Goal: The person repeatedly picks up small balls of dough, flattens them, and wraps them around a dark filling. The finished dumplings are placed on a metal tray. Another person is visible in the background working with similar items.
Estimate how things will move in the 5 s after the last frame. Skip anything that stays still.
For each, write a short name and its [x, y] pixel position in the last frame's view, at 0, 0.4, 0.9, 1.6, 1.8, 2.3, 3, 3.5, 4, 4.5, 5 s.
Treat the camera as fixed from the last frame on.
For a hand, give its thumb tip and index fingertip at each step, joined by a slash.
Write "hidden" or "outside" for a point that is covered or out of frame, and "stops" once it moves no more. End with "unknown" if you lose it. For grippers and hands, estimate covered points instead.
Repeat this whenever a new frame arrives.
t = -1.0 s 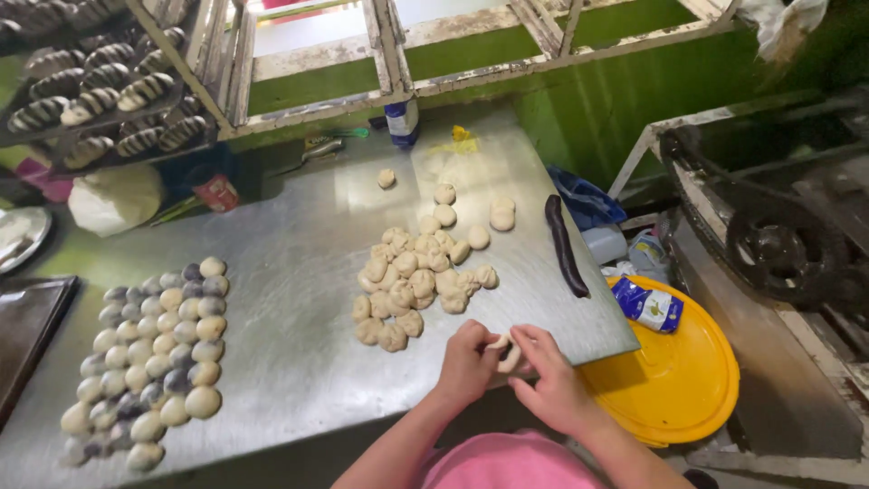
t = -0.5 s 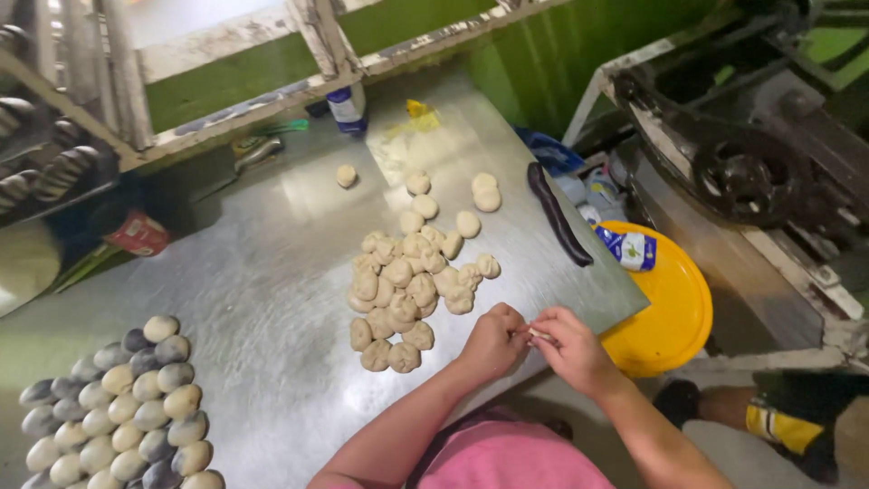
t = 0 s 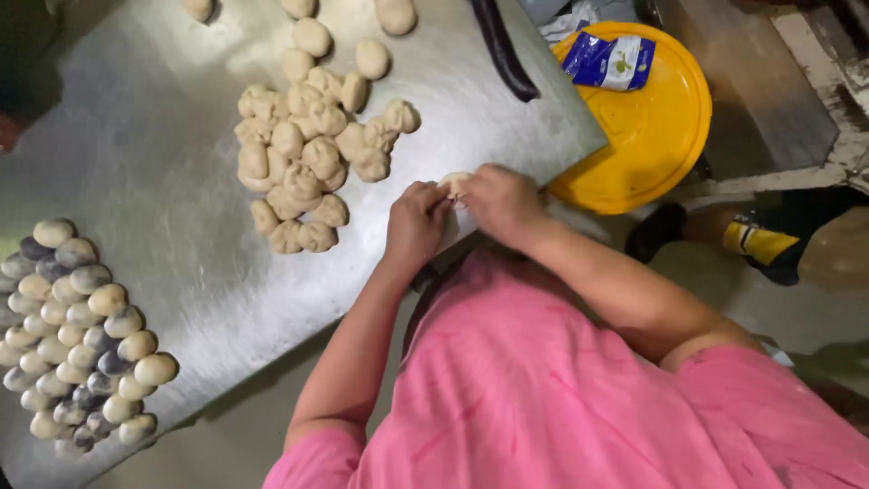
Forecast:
pale dough dumpling: [456, 187] [461, 176] [387, 79] stops
small pale dough ball: [198, 7] [198, 7] [198, 7] [442, 174] [434, 191] [486, 201] [463, 204] [477, 169] [483, 161] outside hidden
long dark filling roll: [497, 37] [497, 37] [497, 37] [497, 37] [497, 37] [497, 37] [497, 37] [497, 37] outside [505, 36] [500, 87]
small piece of dark filling: hidden hidden [556, 112] [558, 92] [558, 86] [482, 197] hidden hidden hidden hidden hidden
left hand: [451, 203]/[451, 189] [477, 183]/[470, 179] [254, 22]/outside [451, 184]/[449, 174] [435, 199]/[437, 194] [469, 221]/[476, 186] [455, 214]/[459, 183] [450, 183]/[451, 173] [491, 171]/[482, 163] [321, 106]/[255, 47] [409, 200]/[387, 173]
right hand: [462, 196]/[464, 193] [527, 99]/[547, 74] [548, 114]/[555, 107] [520, 77]/[532, 69] [549, 93]/[549, 81] [483, 201]/[485, 193] [464, 217]/[460, 190] [497, 174]/[497, 161] [466, 46]/[469, 3] outside [484, 118]/[487, 58]

